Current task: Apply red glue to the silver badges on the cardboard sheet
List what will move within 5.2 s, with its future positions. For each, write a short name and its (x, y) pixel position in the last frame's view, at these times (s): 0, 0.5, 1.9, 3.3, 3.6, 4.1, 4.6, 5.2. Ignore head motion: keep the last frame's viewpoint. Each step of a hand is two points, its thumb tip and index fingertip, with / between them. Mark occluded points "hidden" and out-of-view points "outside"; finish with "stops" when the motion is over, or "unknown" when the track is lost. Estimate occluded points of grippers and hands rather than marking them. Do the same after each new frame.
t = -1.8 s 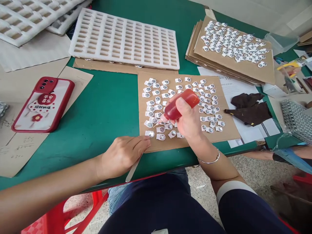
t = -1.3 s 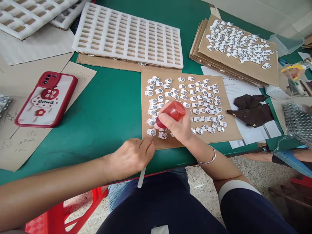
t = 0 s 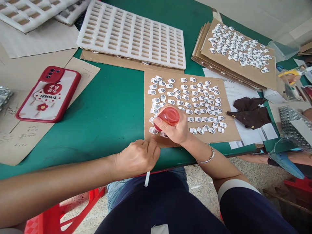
red glue squeeze bottle: (167, 118) (167, 118) (169, 115) (202, 122) (188, 138) (183, 140) stops
metal tweezers: (149, 170) (149, 170) (148, 170) (142, 125) (139, 126) stops
left hand: (153, 147)/(154, 145) (152, 148)/(154, 146) (150, 147)/(153, 146) (156, 132)/(152, 134) (154, 132)/(152, 134) stops
right hand: (154, 120)/(161, 120) (154, 120)/(160, 120) (155, 117)/(163, 118) (184, 125)/(192, 107) (177, 138)/(184, 131) (172, 138)/(178, 132) (170, 139)/(176, 133) (169, 140)/(176, 133)

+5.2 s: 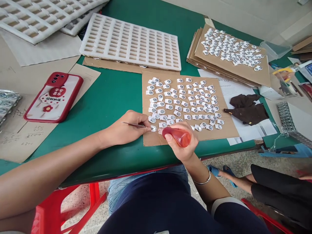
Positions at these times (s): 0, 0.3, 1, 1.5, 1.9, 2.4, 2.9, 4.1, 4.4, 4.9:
red glue squeeze bottle: (177, 136) (177, 136) (177, 135) (177, 135) (178, 135) (177, 135) (175, 136) (213, 71) (186, 88) (179, 92)
metal tweezers: (136, 125) (136, 125) (135, 124) (135, 124) (135, 124) (137, 124) (136, 124) (136, 114) (134, 125) (134, 126)
left hand: (150, 129)/(149, 131) (150, 129)/(150, 132) (150, 128)/(150, 131) (151, 129)/(150, 131) (150, 129)/(151, 131) (150, 129)/(151, 130) (150, 129)/(151, 130) (153, 115)/(152, 116) (147, 123)/(150, 123) (146, 123)/(150, 124)
right hand: (166, 135)/(172, 128) (166, 135)/(172, 129) (167, 134)/(172, 128) (167, 134)/(172, 128) (167, 134)/(172, 128) (167, 134)/(172, 128) (165, 135)/(169, 129) (225, 54)/(202, 68) (176, 81)/(175, 88) (168, 88)/(170, 91)

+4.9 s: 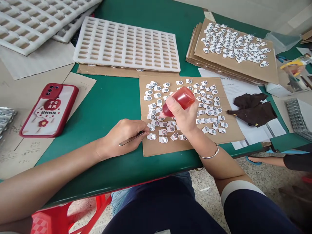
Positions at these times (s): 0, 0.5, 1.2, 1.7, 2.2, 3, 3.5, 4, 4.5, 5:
red glue squeeze bottle: (178, 103) (162, 111) (159, 112) (159, 112) (159, 111) (161, 110) (162, 110) (161, 111) (173, 102) (180, 129)
metal tweezers: (133, 137) (143, 163) (144, 164) (144, 165) (144, 165) (143, 163) (142, 162) (141, 162) (137, 150) (132, 126)
left hand: (145, 133)/(149, 134) (145, 142)/(148, 144) (147, 143)/(149, 145) (147, 143)/(148, 145) (147, 143)/(148, 144) (146, 142)/(150, 143) (145, 141)/(148, 144) (145, 141)/(148, 143) (146, 137)/(147, 140) (146, 130)/(147, 132)
right hand: (166, 99)/(169, 101) (148, 112)/(155, 114) (145, 114)/(154, 118) (145, 114)/(155, 118) (146, 113)/(156, 117) (148, 112)/(157, 115) (148, 112)/(156, 114) (148, 114)/(156, 114) (162, 98)/(165, 105) (166, 131)/(172, 123)

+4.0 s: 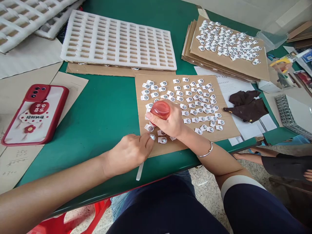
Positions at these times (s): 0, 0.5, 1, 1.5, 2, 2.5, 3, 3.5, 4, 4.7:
red glue squeeze bottle: (160, 111) (173, 101) (180, 129) (175, 125) (174, 126) (173, 127) (173, 127) (172, 128) (171, 128) (169, 128)
metal tweezers: (141, 164) (136, 153) (130, 128) (128, 129) (127, 129) (128, 129) stops
left hand: (144, 143)/(147, 145) (145, 139)/(146, 141) (145, 132)/(146, 133) stops
right hand: (146, 115)/(154, 115) (161, 98)/(164, 105) (166, 132)/(172, 123) (163, 128)/(167, 123) (161, 129)/(165, 123) (160, 130)/(164, 125) (161, 130)/(164, 125) (160, 130)/(163, 125) (159, 131)/(162, 125) (156, 132)/(160, 126)

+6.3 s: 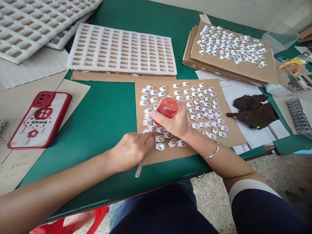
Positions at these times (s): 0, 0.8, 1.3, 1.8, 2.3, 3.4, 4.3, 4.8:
red glue squeeze bottle: (166, 110) (160, 114) (160, 113) (161, 112) (161, 112) (161, 112) (178, 120) (176, 120)
metal tweezers: (141, 164) (145, 166) (145, 165) (145, 165) (145, 165) (133, 144) (131, 137) (132, 137)
left hand: (147, 142)/(150, 144) (149, 144)/(152, 144) (149, 144)/(152, 144) (148, 144)/(152, 143) (148, 143)/(153, 142) (149, 137)/(149, 139) (148, 134)/(149, 135) (148, 134)/(149, 135)
right hand: (150, 113)/(160, 114) (144, 120)/(155, 119) (145, 118)/(156, 119) (146, 116)/(157, 117) (148, 115)/(157, 115) (146, 118)/(154, 116) (166, 122)/(169, 121) (165, 122)/(167, 121)

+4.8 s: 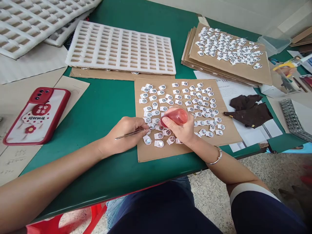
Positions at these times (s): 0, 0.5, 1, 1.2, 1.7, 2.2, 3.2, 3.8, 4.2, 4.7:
red glue squeeze bottle: (175, 117) (175, 120) (174, 120) (174, 121) (174, 121) (174, 121) (171, 122) (173, 121) (172, 121) (184, 113)
metal tweezers: (131, 133) (131, 133) (131, 134) (131, 133) (131, 133) (129, 129) (131, 128) (129, 123) stops
right hand: (164, 119)/(166, 117) (163, 122)/(165, 120) (162, 121)/(165, 120) (162, 123)/(164, 120) (162, 124)/(164, 121) (162, 124)/(164, 121) (159, 125)/(161, 122) (160, 125)/(163, 123) (159, 125)/(163, 123) (177, 111)/(175, 110)

